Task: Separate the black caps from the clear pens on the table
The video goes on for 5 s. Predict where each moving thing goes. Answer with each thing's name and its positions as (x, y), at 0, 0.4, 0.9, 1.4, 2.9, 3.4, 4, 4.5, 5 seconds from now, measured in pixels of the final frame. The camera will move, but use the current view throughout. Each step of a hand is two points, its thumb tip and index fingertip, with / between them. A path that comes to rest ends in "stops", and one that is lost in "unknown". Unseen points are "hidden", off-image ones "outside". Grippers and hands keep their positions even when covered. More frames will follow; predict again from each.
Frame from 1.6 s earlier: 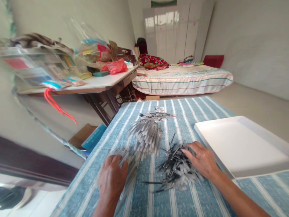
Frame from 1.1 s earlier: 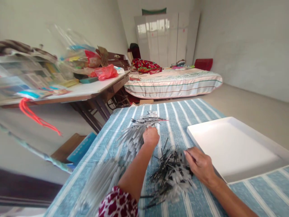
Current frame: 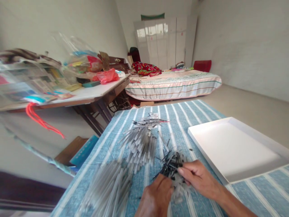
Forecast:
clear pen: (174, 178) (175, 180) (173, 177) (174, 178) (136, 167) (166, 159) (121, 164) hidden hidden
left hand: (175, 189)/(179, 193) (172, 187)/(175, 194) (168, 184)/(170, 191) (168, 184)/(172, 193) (140, 170)/(139, 171) (167, 155)/(165, 157) (123, 166)/(121, 170) (142, 153)/(142, 155) unknown
right hand: (179, 169)/(190, 184) (178, 174)/(187, 182) (178, 173)/(181, 179) (178, 174)/(179, 175) (189, 151)/(192, 157) (169, 185)/(177, 203) (179, 172)/(178, 172) (187, 155)/(186, 160) (190, 158)/(189, 161)

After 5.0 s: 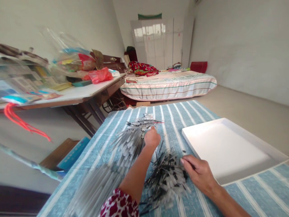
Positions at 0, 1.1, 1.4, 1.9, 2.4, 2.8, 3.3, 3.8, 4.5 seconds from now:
clear pen: hidden (163, 190) (162, 191) (164, 192) (163, 190) (163, 191) (164, 188) (137, 179) (29, 175)
right hand: (183, 162)/(182, 166) (168, 183)/(173, 191) (167, 186)/(171, 191) (168, 184)/(173, 191) (168, 185)/(173, 190) (169, 180)/(176, 189) (170, 176)/(175, 183) (178, 158)/(178, 160) outside

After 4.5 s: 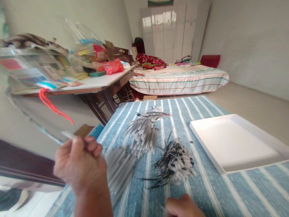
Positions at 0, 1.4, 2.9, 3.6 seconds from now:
left hand: (102, 136)/(99, 141) (160, 133)/(158, 131) (172, 173)/(172, 180) (171, 172)/(172, 180)
right hand: (159, 208)/(174, 213) (189, 147)/(187, 149) (180, 165)/(183, 171) (177, 167)/(178, 166)

